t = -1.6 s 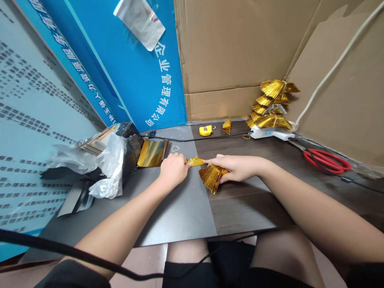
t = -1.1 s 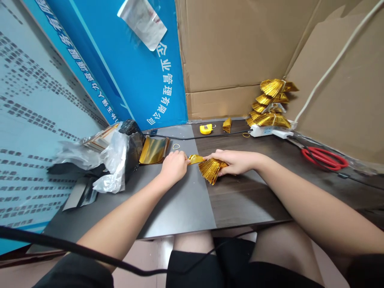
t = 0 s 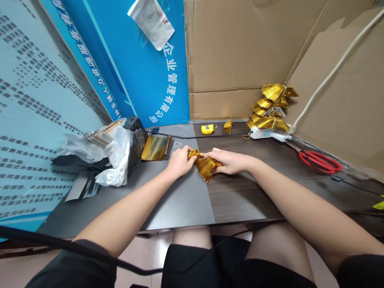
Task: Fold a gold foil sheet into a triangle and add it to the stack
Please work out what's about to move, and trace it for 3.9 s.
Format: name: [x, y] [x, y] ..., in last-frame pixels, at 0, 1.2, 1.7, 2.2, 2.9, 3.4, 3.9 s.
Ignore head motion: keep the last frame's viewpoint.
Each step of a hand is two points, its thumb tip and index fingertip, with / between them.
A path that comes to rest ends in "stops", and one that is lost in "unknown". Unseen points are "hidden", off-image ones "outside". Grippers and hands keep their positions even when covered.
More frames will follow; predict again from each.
stack of folded gold foil triangles: [208, 167] [212, 156] stops
left hand: [195, 157]/[191, 154] [208, 165]/[204, 166] [213, 165]/[209, 166] [212, 165]/[208, 166] [206, 163]/[211, 159] [209, 162]/[205, 144] [208, 162]/[202, 153]
right hand: [211, 172]/[202, 163] [211, 163]/[204, 151] [209, 162]/[203, 151] [211, 166]/[202, 148] [208, 165]/[202, 147] [211, 164]/[200, 147] [209, 164]/[202, 143]

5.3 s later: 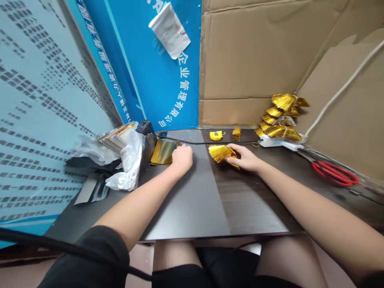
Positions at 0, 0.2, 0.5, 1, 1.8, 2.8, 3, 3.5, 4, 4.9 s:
stack of folded gold foil triangles: [222, 154] [226, 150] [229, 150] [223, 162] [231, 163] [228, 161] [223, 161] [217, 152] stops
pale rubber band: hidden hidden hidden hidden [206, 155] [210, 152] [213, 150] [224, 158] [224, 156] [222, 153]
left hand: [194, 156]/[189, 154] [194, 156]/[190, 153] [202, 153]/[198, 153] [215, 148]/[207, 152] [197, 137]/[196, 136] [208, 142]/[215, 147] [219, 150]/[220, 146] [231, 166]/[231, 154] [226, 165]/[230, 164] [222, 161]/[229, 158]
right hand: [223, 160]/[222, 154] [225, 156]/[223, 149] [229, 156]/[222, 150] [232, 169]/[214, 158] [242, 169]/[221, 160] [234, 168]/[223, 160] [226, 167]/[220, 159] [221, 159]/[219, 152] [222, 165]/[222, 152] [221, 158]/[224, 149]

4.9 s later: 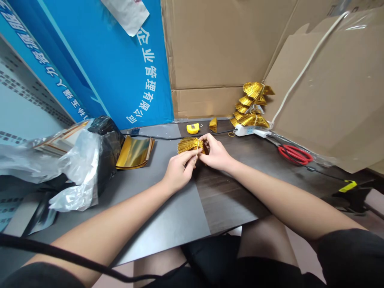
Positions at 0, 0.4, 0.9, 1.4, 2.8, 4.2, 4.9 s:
left hand: [197, 157]/[204, 153] [196, 157]/[200, 153] [194, 156]/[197, 154] [192, 155]/[190, 156] [190, 156]/[194, 155] [192, 154]/[191, 156] [203, 166]/[190, 135]
right hand: [197, 154]/[200, 143] [197, 152]/[201, 142] [196, 152]/[198, 139] [194, 154]/[199, 141] [192, 151]/[198, 142] [195, 141]/[188, 144] [195, 140]/[183, 139]

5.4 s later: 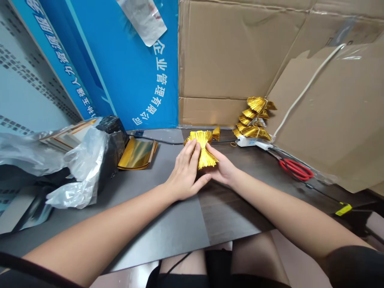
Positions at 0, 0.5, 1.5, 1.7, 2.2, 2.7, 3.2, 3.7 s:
stack of folded gold foil triangles: [202, 149] [223, 142] [221, 152] [218, 151] [217, 152] [218, 151] [220, 150] [223, 153]
left hand: [209, 176]/[201, 144] [200, 168]/[200, 153] [201, 172]/[203, 158] stops
right hand: [203, 144]/[192, 145] [222, 150]/[219, 133] [214, 149]/[218, 136] [212, 148]/[217, 143] [212, 150]/[215, 144] [212, 149]/[215, 146] [209, 157]/[212, 143] [218, 156]/[217, 136]

